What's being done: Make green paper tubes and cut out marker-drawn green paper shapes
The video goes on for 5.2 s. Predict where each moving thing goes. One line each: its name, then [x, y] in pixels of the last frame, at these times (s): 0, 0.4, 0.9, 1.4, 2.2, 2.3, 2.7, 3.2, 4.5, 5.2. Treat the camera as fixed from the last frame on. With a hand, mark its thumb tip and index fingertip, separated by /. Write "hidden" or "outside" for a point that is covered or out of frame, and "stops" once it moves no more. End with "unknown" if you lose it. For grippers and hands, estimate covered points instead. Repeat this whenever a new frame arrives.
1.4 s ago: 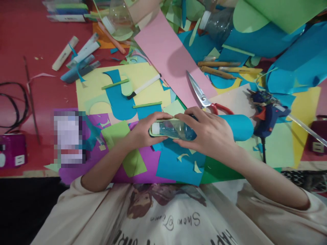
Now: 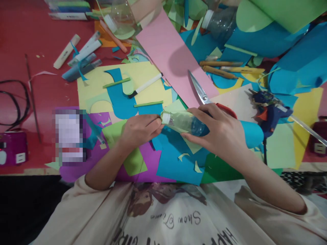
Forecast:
plastic bottle wrapped in blue paper: [213, 128] [213, 128] [213, 128] [213, 127] [214, 128] [213, 131] [211, 136] [209, 137] [212, 134] [212, 134]
small light green paper rectangle: [162, 117] [162, 118] [162, 116] [163, 116] [163, 117] [163, 121] [161, 130] [158, 132] [160, 125] [160, 125]
left hand: [164, 124]/[158, 125] [159, 123]/[156, 128] [167, 126]/[157, 125] [164, 122]/[160, 123] [160, 122]/[156, 123] [160, 120]/[154, 120] [162, 124]/[165, 124] [162, 124]/[160, 126] [161, 114]/[163, 118] [162, 117]/[161, 118]
right hand: [182, 131]/[189, 114] [182, 130]/[188, 114] [183, 129]/[190, 113] [184, 129]/[190, 111] [185, 131]/[191, 113] [185, 134]/[190, 115] [184, 142]/[187, 122] [183, 142]/[185, 123] [185, 138]/[188, 118] [185, 138]/[188, 117]

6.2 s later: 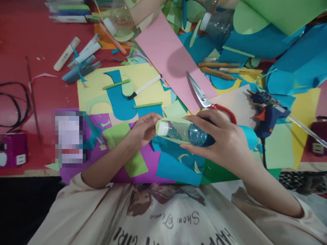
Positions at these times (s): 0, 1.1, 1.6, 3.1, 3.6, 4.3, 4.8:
plastic bottle wrapped in blue paper: [207, 135] [213, 130] [214, 128] [211, 128] stops
small light green paper rectangle: [158, 127] [161, 121] stops
left hand: [159, 116]/[159, 122] [158, 116]/[156, 120] [165, 118]/[157, 122] [165, 119]/[156, 123] [161, 120]/[155, 125] [161, 118]/[156, 127] [163, 116]/[155, 126]
right hand: [183, 139]/[185, 120] [185, 134]/[191, 115] [185, 130]/[189, 114] [182, 129]/[185, 115] [181, 130]/[185, 117] [183, 128]/[185, 116] [181, 128]/[186, 114]

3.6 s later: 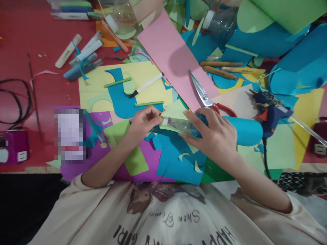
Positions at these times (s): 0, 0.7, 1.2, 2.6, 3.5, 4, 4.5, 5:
plastic bottle wrapped in blue paper: [213, 128] [213, 127] [213, 126] [206, 128] [235, 100] [187, 22] [176, 28] [176, 28]
small light green paper rectangle: [161, 120] [162, 119] [163, 119] [156, 118] [164, 106] [167, 110] [168, 116] [175, 117]
white marker with black tip: [148, 84] [148, 84] [148, 84] [148, 84] [148, 84] [148, 84] [140, 81] [222, 81]
black marker cap: [134, 94] [134, 94] [134, 94] [134, 94] [134, 94] [134, 94] [130, 85] [212, 70]
left hand: [162, 119]/[156, 123] [163, 116]/[157, 126] [164, 114]/[156, 124] [154, 110]/[155, 116] [159, 113]/[153, 115] [159, 120]/[165, 108] [162, 121]/[166, 108] [168, 125]/[173, 112]
right hand: [182, 129]/[186, 115] [184, 127]/[186, 114] [182, 127]/[188, 113] [180, 129]/[185, 114] [191, 104]/[206, 77] [156, 42]/[145, 23] [143, 79]/[146, 81] [212, 84]/[207, 82]

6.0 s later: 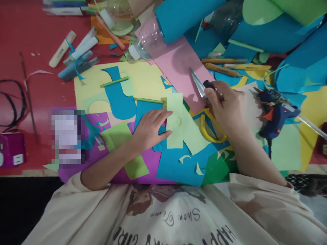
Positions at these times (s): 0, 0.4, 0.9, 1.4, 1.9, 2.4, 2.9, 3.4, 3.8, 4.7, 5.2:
white marker with black tip: [220, 95] [226, 93] [253, 78] [205, 121] [197, 123] [195, 123] [193, 124] [193, 126] [195, 127] [201, 120] [197, 120]
black marker cap: [209, 85] [190, 88] stops
right hand: [204, 89]/[205, 93] [207, 93]/[217, 92] [241, 81]/[220, 90] [188, 115]/[192, 117] [181, 121]/[186, 123] [179, 122]/[185, 124] [178, 124]/[180, 125] [178, 126]/[180, 128] [179, 125]/[186, 131] [186, 117]/[186, 118] [183, 118]/[184, 121]

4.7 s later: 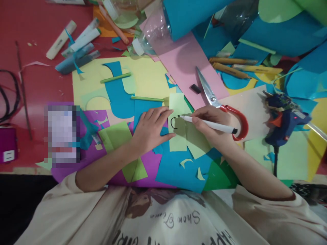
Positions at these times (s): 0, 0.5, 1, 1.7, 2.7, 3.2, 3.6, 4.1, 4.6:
small light green paper rectangle: [178, 122] [178, 123] [178, 122] [177, 122] [177, 122] [177, 122] [176, 119] [176, 112] [176, 112]
white marker with black tip: [208, 124] [203, 124] [204, 124] [210, 124] [208, 129] [209, 127] [211, 124] [206, 125] [201, 125]
right hand: [190, 119]/[190, 120] [187, 120]/[188, 123] [188, 119]/[189, 124] [195, 117]/[199, 126] [191, 123]/[197, 133] [191, 121]/[192, 128] [192, 118]/[190, 120] [192, 121]/[190, 124] [187, 123]/[186, 125]

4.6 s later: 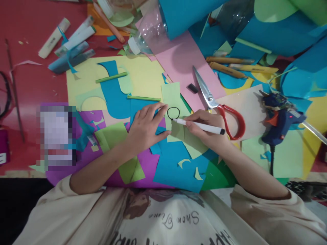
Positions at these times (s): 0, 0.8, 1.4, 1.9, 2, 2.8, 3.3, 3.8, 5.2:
white marker with black tip: [199, 125] [195, 130] [195, 133] [195, 134] [196, 134] [213, 121] [203, 123] [205, 125] [206, 133]
left hand: [169, 130]/[168, 108] [164, 125]/[169, 108] [165, 126]/[168, 108] [167, 126]/[168, 107] [167, 126]/[167, 107] [170, 131]/[167, 107] stops
right hand: [184, 123]/[184, 125] [181, 129]/[181, 132] [181, 131]/[185, 138] [181, 133]/[190, 140] [182, 133]/[192, 141] [200, 115]/[193, 120] [188, 119]/[186, 122] [190, 119]/[191, 126] [191, 129]/[201, 139]

